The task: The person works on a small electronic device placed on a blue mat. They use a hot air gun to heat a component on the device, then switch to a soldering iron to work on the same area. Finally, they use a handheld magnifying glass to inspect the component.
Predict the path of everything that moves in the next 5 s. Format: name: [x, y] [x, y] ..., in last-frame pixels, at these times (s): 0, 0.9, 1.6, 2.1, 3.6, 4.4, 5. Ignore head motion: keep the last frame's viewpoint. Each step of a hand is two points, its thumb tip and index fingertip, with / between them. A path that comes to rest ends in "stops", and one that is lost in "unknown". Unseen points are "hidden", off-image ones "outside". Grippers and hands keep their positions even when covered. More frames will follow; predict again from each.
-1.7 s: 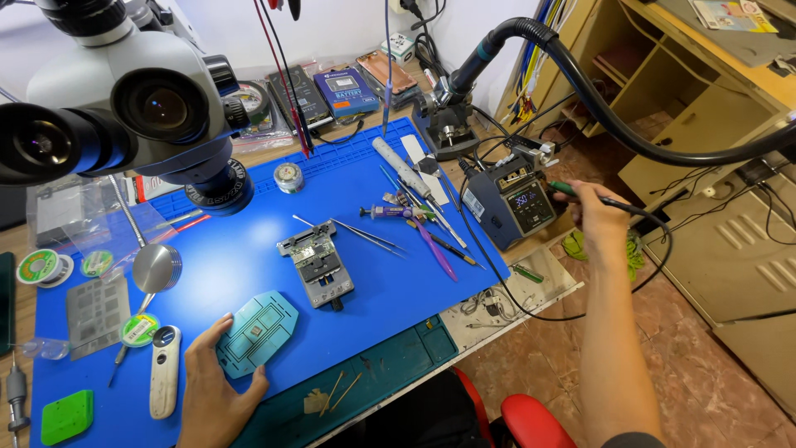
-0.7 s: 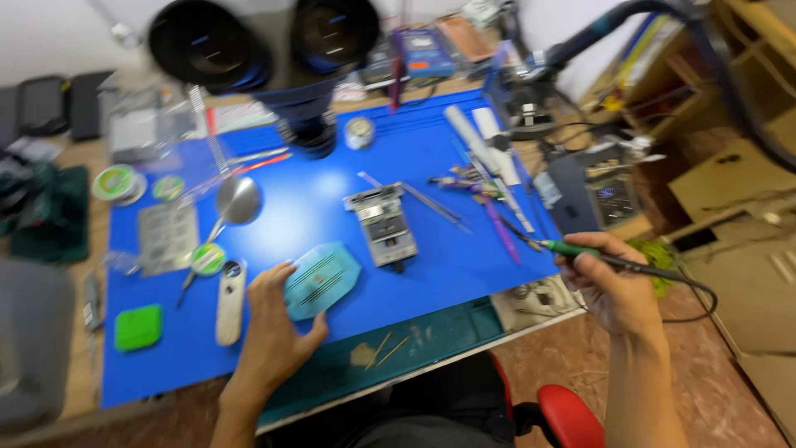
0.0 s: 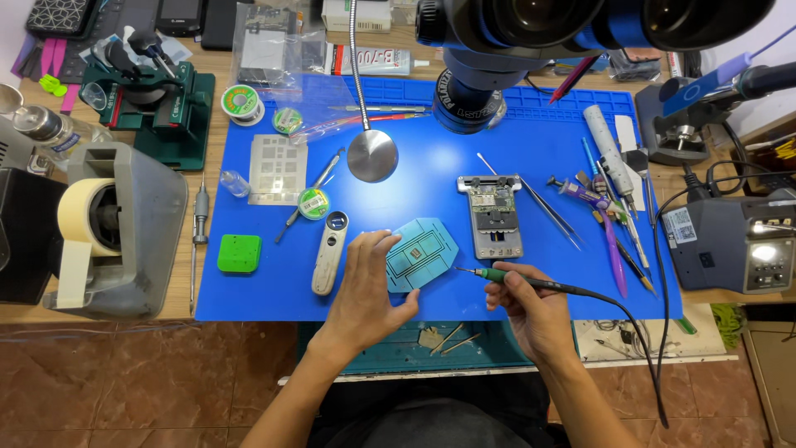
green-grip soldering iron: [515, 279] outside outside outside [476, 300] [468, 295] [468, 295]
left hand: [411, 291]/[400, 234] [415, 285]/[399, 231] [410, 287]/[392, 231] [413, 288]/[397, 233] [432, 295]/[405, 239] stops
right hand: [509, 277]/[497, 265] outside outside outside [456, 297]/[461, 282] stops

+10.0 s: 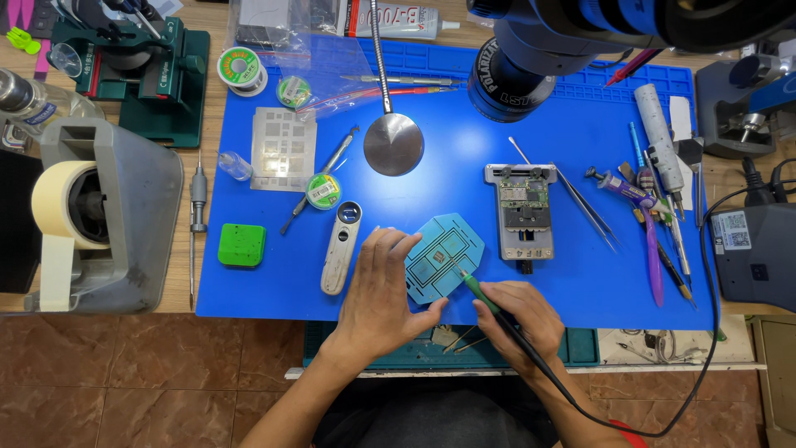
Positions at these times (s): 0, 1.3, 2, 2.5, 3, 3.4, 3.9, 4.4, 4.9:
green-grip soldering iron: [491, 306] outside outside outside outside outside outside hidden hidden
purple-labelled flux syringe: [619, 187] [619, 187] [619, 187] [619, 187] [619, 187] [619, 187] [619, 184] [588, 220] [504, 216]
left hand: [445, 302]/[418, 237] [426, 281]/[405, 224] [437, 290]/[412, 232] [442, 291]/[425, 238] [429, 284]/[421, 258] [427, 278]/[422, 258] [416, 275]/[416, 253] [444, 290]/[412, 237] [446, 293]/[408, 237]
right hand: [474, 303]/[482, 289] outside outside unknown

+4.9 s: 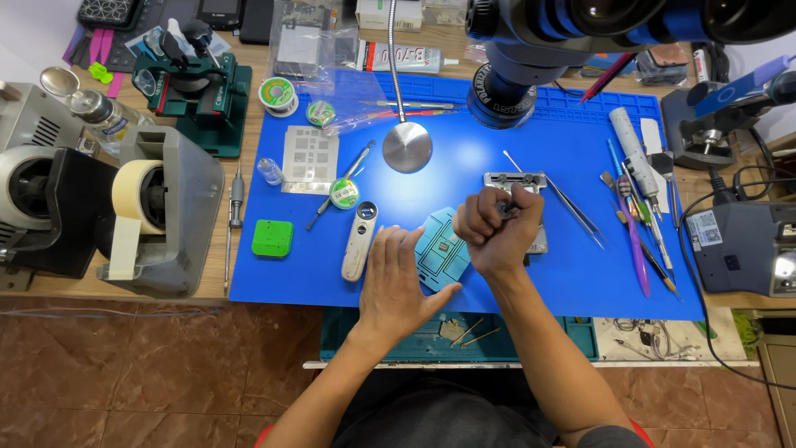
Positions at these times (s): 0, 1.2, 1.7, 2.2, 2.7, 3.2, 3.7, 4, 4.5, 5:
purple-labelled flux syringe: [502, 210] [492, 213] [493, 214] [497, 216] [496, 216] [493, 216] [493, 216] [496, 217] [527, 220] [564, 231]
right hand: [522, 182]/[501, 223] [503, 188]/[488, 225] [503, 189]/[489, 225] [505, 192]/[491, 227] [506, 191]/[491, 228] [502, 189]/[487, 227] [502, 190]/[488, 228] [504, 191]/[490, 228] [547, 191]/[518, 230] [544, 242]/[553, 216]

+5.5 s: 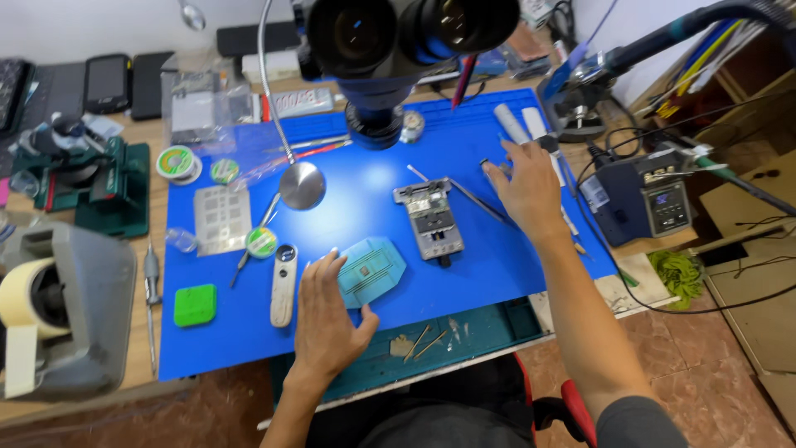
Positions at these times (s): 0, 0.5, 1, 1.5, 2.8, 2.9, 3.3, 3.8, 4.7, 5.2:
purple-labelled flux syringe: [500, 174] [481, 189] stops
black hot air gun with hose: [645, 49] [637, 50] [622, 55] [640, 148] [480, 224] [480, 224] [477, 224] [479, 227] [479, 235] [470, 236]
right hand: [487, 166]/[501, 143] [644, 60]/[664, 38] [620, 46]/[642, 42] [660, 163]/[643, 186] [404, 219]/[426, 215] [403, 220]/[425, 216] [399, 220]/[422, 215] [401, 221]/[424, 216] [404, 226]/[427, 223] [395, 228]/[418, 225]

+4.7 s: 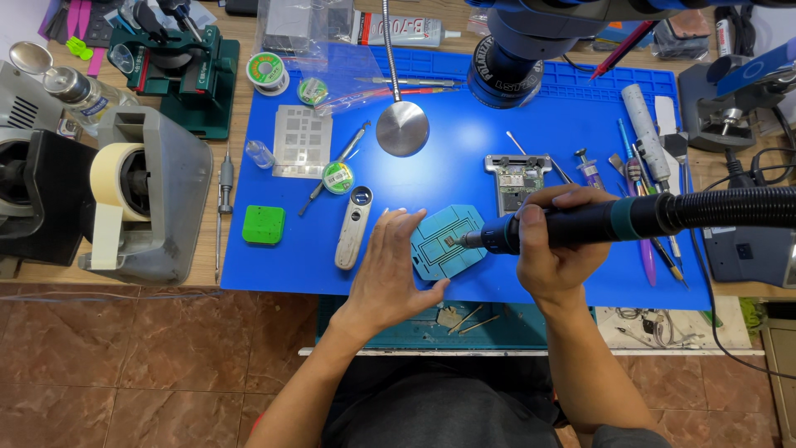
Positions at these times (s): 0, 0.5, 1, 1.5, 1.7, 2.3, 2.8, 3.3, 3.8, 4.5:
black hot air gun with hose: [573, 227] [563, 225] [564, 223] [555, 220] [547, 217] [543, 217] [534, 212] [538, 208] [546, 197] [553, 197]
right hand: [531, 202]/[559, 206] [520, 202]/[548, 206] [521, 203]/[548, 206] [513, 199]/[541, 200] [507, 195]/[533, 197] [501, 198]/[526, 196] [491, 194]/[514, 195] [494, 190]/[516, 189] [503, 179]/[526, 178] [510, 180]/[533, 177]

